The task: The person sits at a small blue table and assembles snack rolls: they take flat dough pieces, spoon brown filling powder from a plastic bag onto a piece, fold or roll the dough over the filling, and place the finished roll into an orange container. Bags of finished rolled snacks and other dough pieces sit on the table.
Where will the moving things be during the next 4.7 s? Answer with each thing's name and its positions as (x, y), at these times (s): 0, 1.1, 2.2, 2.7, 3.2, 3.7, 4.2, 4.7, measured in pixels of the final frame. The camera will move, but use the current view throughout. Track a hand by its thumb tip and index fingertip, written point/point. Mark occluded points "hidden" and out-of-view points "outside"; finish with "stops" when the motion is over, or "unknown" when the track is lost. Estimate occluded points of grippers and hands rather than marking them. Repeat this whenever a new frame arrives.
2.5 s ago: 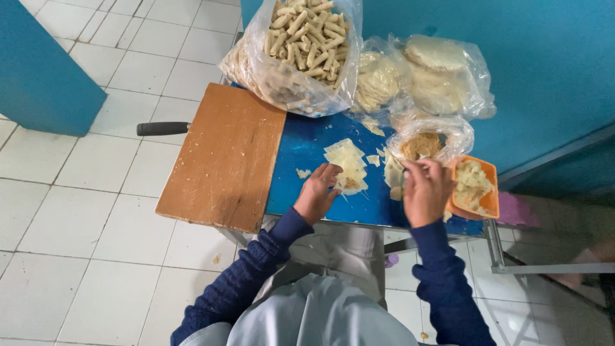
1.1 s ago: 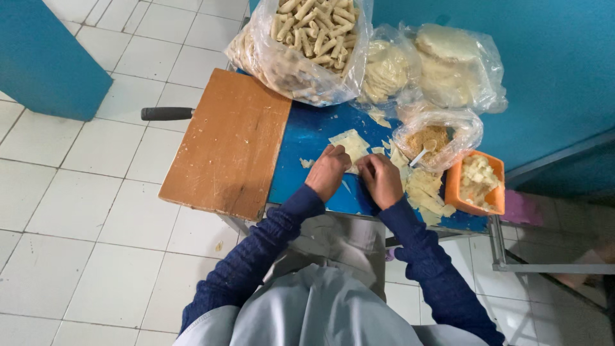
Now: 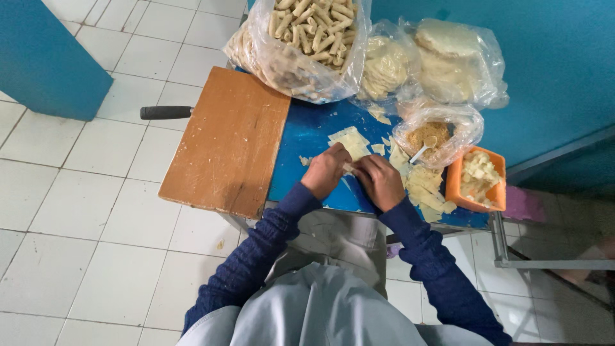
white plastic spoon: (420, 152) (420, 152) (420, 152) (420, 152) (421, 154) (433, 157) (434, 155) (364, 164)
thin dough wrapper: (349, 166) (351, 164) (353, 150) hidden hidden hidden hidden hidden
left hand: (344, 171)/(349, 161) (350, 164)/(350, 158) (344, 184)/(349, 168) (348, 186)/(355, 169) (348, 186)/(353, 174) (339, 173)/(330, 159) (338, 167)/(335, 162) (335, 167)/(334, 154)
right hand: (355, 171)/(357, 166) (356, 165)/(359, 161) (356, 155)/(352, 136) (428, 69)/(424, 51) (413, 154)/(423, 144) (438, 171)/(437, 162) (442, 171)/(441, 160) (383, 179)/(375, 165)

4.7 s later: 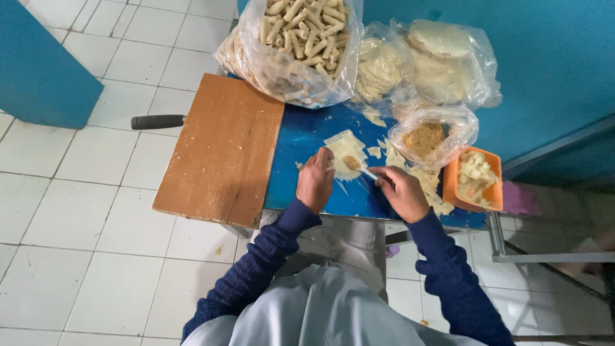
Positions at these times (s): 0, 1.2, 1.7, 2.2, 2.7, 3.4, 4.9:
white plastic spoon: (360, 167) (433, 150) (423, 156) stops
left hand: (332, 171)/(330, 158) (344, 173)/(344, 160) (346, 179)/(347, 160) (346, 180)/(347, 160) (347, 183)/(346, 161) (343, 162)/(346, 157) (342, 162)/(342, 159)
right hand: (380, 181)/(371, 168) (443, 164)/(444, 150) (364, 168)/(364, 162) (365, 164)/(366, 163) (361, 173)/(355, 165) (355, 161)/(356, 156) (355, 165)/(350, 157)

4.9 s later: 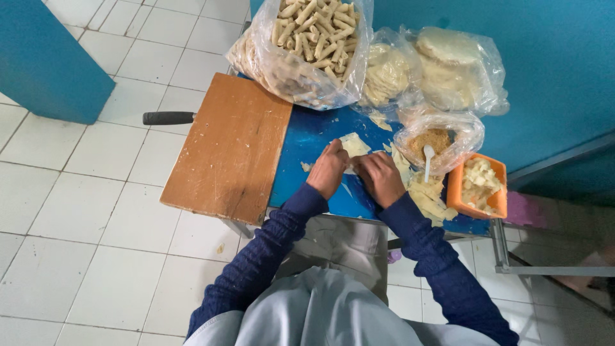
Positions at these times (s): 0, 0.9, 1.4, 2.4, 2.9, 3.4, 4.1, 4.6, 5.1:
white plastic spoon: (428, 161) (428, 161) (428, 161) (431, 161) (432, 156) (435, 155) (361, 164) (371, 160) (431, 156)
thin dough wrapper: (351, 163) (354, 147) (357, 23) hidden hidden hidden hidden hidden hidden
left hand: (346, 165)/(346, 161) (338, 182)/(345, 169) (338, 153)/(341, 142) (343, 142)/(341, 131) (396, 168)/(399, 160) (391, 180)/(393, 169) (336, 166)/(327, 156) (337, 161)/(336, 157) (345, 166)/(346, 154)
right hand: (359, 168)/(355, 159) (352, 157)/(345, 128) (438, 76)/(452, 44) (430, 166)/(431, 158) (435, 165)/(435, 155) (442, 171)/(440, 160) (380, 174)/(373, 164) (397, 178)/(387, 164) (388, 170)/(387, 160)

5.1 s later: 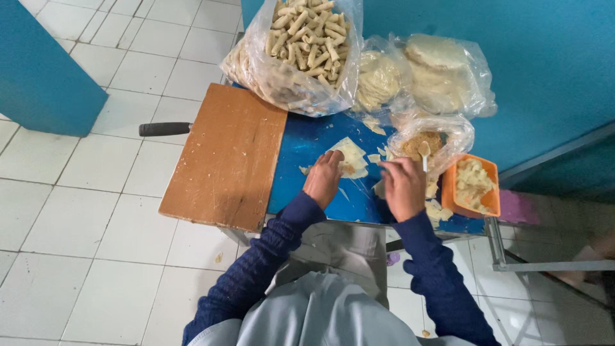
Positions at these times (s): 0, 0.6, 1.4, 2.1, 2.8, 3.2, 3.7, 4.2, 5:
thin dough wrapper: (351, 161) (348, 166) (350, 160) (350, 161) (347, 159) (344, 149) (347, 141) (386, 36) hidden
thin dough wrapper: hidden hidden hidden hidden hidden hidden (345, 155) (345, 155) (372, 155)
left hand: (341, 171)/(341, 159) (341, 180)/(345, 169) (341, 157)/(345, 153) (344, 155)/(345, 155) (343, 153)/(344, 152) (334, 164)/(341, 153) (340, 174)/(344, 164) (337, 156)/(338, 148) (367, 144)/(361, 141)
right hand: (384, 173)/(382, 163) (363, 171)/(359, 165) (354, 160)/(353, 154) (351, 162)/(350, 157) (353, 160)/(349, 154) (352, 157)/(347, 139) (344, 145)/(338, 119) (418, 71)/(428, 40) (405, 154)/(407, 147)

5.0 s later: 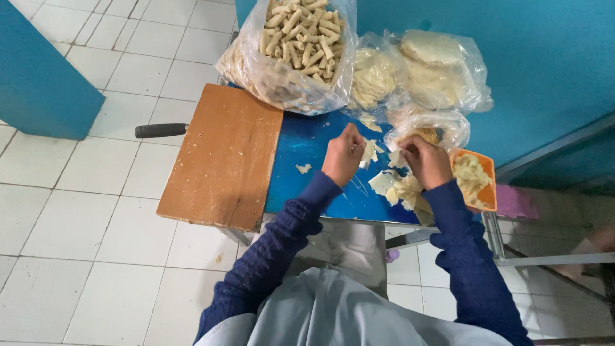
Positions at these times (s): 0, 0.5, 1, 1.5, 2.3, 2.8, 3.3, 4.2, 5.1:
white plastic spoon: (421, 156) (421, 156) (421, 156) (422, 152) (421, 150) (376, 183) (354, 188) (432, 145) (431, 148)
thin dough wrapper: (369, 152) (347, 184) (345, 182) (346, 184) stops
left hand: (364, 141)/(358, 139) (329, 183)/(332, 166) (338, 193)/(332, 179) (331, 192)/(323, 184) (330, 191)/(327, 181) (330, 196)/(325, 185) (328, 192)/(324, 187) (332, 192)/(335, 182) (340, 193)/(343, 180)
right hand: (402, 150)/(404, 144) (355, 187)/(352, 172) (354, 184)/(352, 165) (416, 168)/(426, 156) (424, 161)/(423, 153) (391, 200)/(385, 187) (380, 205)/(366, 188) (426, 156)/(427, 145) (361, 195)/(357, 185)

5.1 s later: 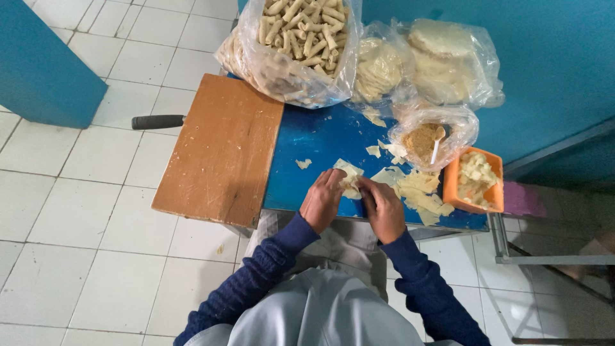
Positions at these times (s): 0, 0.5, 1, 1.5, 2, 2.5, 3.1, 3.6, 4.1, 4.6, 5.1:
thin dough wrapper: (350, 182) (349, 181) (349, 179) (347, 178) (346, 177) (343, 171) (346, 162) hidden hidden hidden hidden
thin dough wrapper: hidden hidden hidden hidden hidden hidden (345, 174) (345, 174) (358, 171) (343, 182) (341, 184)
left hand: (341, 189)/(344, 176) (346, 198)/(348, 184) (341, 178)/(343, 177) (343, 179)/(343, 177) (343, 180)/(343, 174) (333, 191)/(337, 177) (329, 199)/(339, 183) (334, 180)/(329, 172) (349, 172)/(347, 168) (328, 184)/(331, 172) (320, 184)/(336, 158)
right hand: (363, 192)/(359, 181) (360, 183)/(361, 180) (356, 184)/(353, 179) (349, 185)/(351, 179) (352, 179)/(354, 172) (359, 184)/(350, 167) (350, 169)/(343, 145) (387, 99)/(383, 87) (396, 150)/(397, 141) (459, 146)/(454, 144) (436, 152)/(441, 139)

